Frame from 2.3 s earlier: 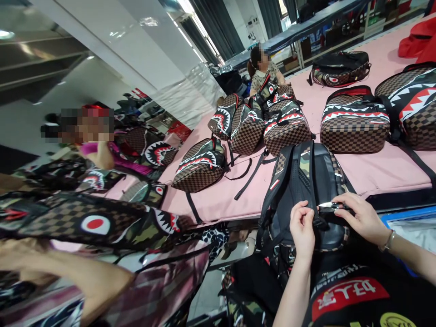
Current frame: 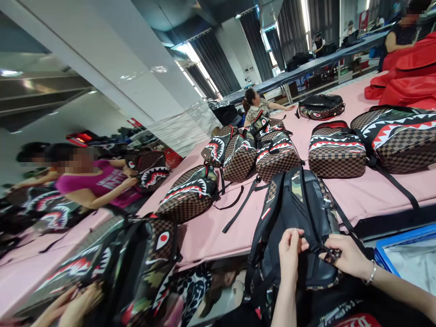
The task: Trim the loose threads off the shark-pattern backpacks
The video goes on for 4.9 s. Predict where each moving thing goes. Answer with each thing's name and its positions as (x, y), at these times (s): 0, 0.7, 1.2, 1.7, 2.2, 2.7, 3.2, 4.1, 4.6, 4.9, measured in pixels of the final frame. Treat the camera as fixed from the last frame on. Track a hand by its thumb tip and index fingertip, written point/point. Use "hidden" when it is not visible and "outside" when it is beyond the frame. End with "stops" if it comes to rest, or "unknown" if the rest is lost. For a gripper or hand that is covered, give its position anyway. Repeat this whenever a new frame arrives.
small thread snips: (330, 251) (332, 257) (329, 232) (328, 232) (330, 233) (330, 234) (332, 233) (333, 234) (330, 235) (329, 236)
left hand: (297, 231)/(301, 236) (300, 227)/(300, 233) (304, 229)/(302, 235) (305, 229)/(303, 236) (306, 230)/(304, 236) (308, 230)/(306, 236) stops
right hand: (322, 256)/(329, 258) (330, 262)/(324, 244) (334, 235)/(329, 228) (333, 236)/(328, 229) (337, 237)/(331, 230) (336, 237)/(330, 231) (338, 235)/(332, 229) (335, 236)/(329, 230) (335, 238)/(329, 232) (335, 237)/(332, 235)

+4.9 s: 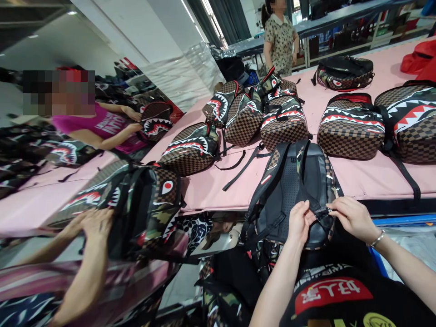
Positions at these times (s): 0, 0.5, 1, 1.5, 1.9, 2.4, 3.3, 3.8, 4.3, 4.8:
small thread snips: (327, 210) (331, 207) (329, 209) (330, 208) (326, 206) (333, 205) (333, 205) (339, 241) (336, 224) (336, 232)
left hand: (311, 202)/(304, 209) (309, 202)/(303, 208) (309, 202)/(304, 208) (310, 203)/(305, 207) (311, 202)/(307, 207) (311, 204)/(305, 209) (310, 204)/(306, 209) (314, 209)/(318, 206) (316, 241)/(325, 239) (265, 214)/(271, 215)
right hand: (333, 211)/(330, 209) (336, 209)/(334, 205) (337, 213)/(333, 205) (334, 209)/(330, 205) (326, 210)/(323, 207) (339, 206)/(336, 202) (338, 205)/(335, 203) (333, 243)/(333, 247) (323, 222)/(328, 229) (329, 231)/(336, 238)

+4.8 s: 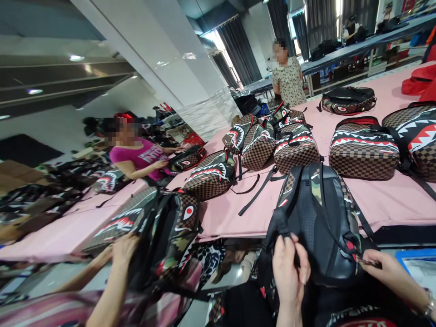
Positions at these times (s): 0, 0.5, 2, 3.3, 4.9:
small thread snips: (367, 263) (338, 236) (363, 237) (355, 235) hidden
left hand: (291, 240)/(297, 241) (327, 240)/(333, 246) (350, 248)/(359, 264) (343, 242)/(346, 241) (270, 260)/(270, 263)
right hand: (358, 261)/(367, 270) (346, 242)/(341, 234) (346, 246)/(347, 243) (364, 237)/(356, 232) unknown

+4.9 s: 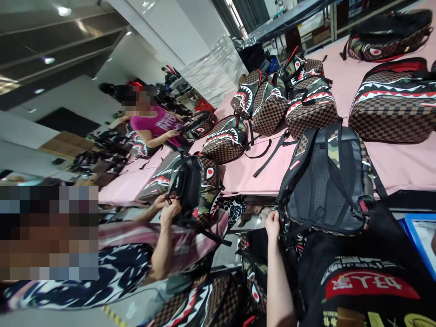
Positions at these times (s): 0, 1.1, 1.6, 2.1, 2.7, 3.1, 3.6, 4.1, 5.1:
shark-pattern backpack with black padded back: (326, 182) (325, 183) (329, 182) (328, 179) (333, 168) (327, 179) stops
small thread snips: hidden hidden (368, 208) (371, 201) (371, 192) (373, 187) (366, 192) (368, 196) (377, 193)
left hand: (280, 211)/(281, 213) (357, 201)/(350, 209) (339, 182)/(339, 186) (346, 183)/(346, 188) (341, 180)/(338, 188) (338, 190)/(330, 183) (353, 201)/(347, 197) (359, 206)/(356, 202) (363, 205)/(363, 202)

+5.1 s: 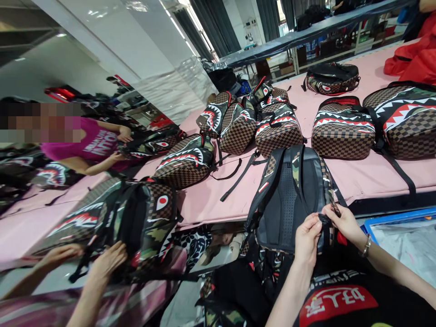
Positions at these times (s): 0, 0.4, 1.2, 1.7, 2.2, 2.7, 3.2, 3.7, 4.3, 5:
small thread snips: (335, 210) (338, 218) (330, 217) (333, 216) (335, 214) (341, 210) (347, 211) (349, 222) (347, 220) (352, 219)
left hand: (324, 225)/(325, 221) (325, 223)/(325, 219) (322, 220)/(322, 213) (322, 221)/(323, 216) (326, 222)/(325, 221) (329, 220)/(329, 216) (329, 219)/(330, 219) stops
right hand: (324, 210)/(324, 214) (328, 214)/(327, 216) (339, 221)/(337, 217) (342, 221)/(340, 218) (328, 217)/(329, 216) (332, 213)/(331, 215) (345, 215)/(344, 209) (350, 227)/(347, 221) (350, 226)/(348, 220) (350, 220)/(350, 217)

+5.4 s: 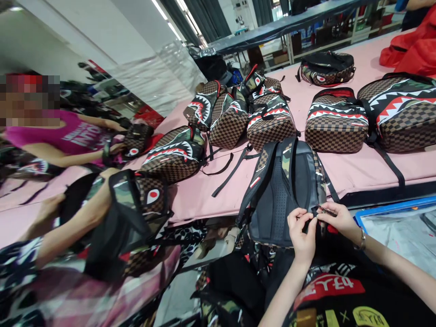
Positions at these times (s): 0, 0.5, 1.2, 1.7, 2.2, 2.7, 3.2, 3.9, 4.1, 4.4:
small thread snips: (328, 212) (318, 232) (324, 220) (330, 214) (332, 213) (333, 210) (330, 208) (332, 211) (338, 213) (335, 217)
left hand: (314, 220)/(314, 217) (307, 222)/(306, 222) (308, 222)/(306, 221) (311, 224)/(310, 222) (313, 225)/(313, 222) (315, 221)/(313, 220) (317, 217)/(314, 211) (318, 214)/(319, 216) stops
right hand: (317, 216)/(318, 212) (317, 227)/(308, 227) (315, 223)/(314, 222) (322, 217)/(325, 222) (324, 218)/(325, 220) (323, 214)/(324, 212) (320, 211)/(319, 213) (324, 211)/(324, 210) (334, 214)/(333, 209) (339, 222)/(335, 216)

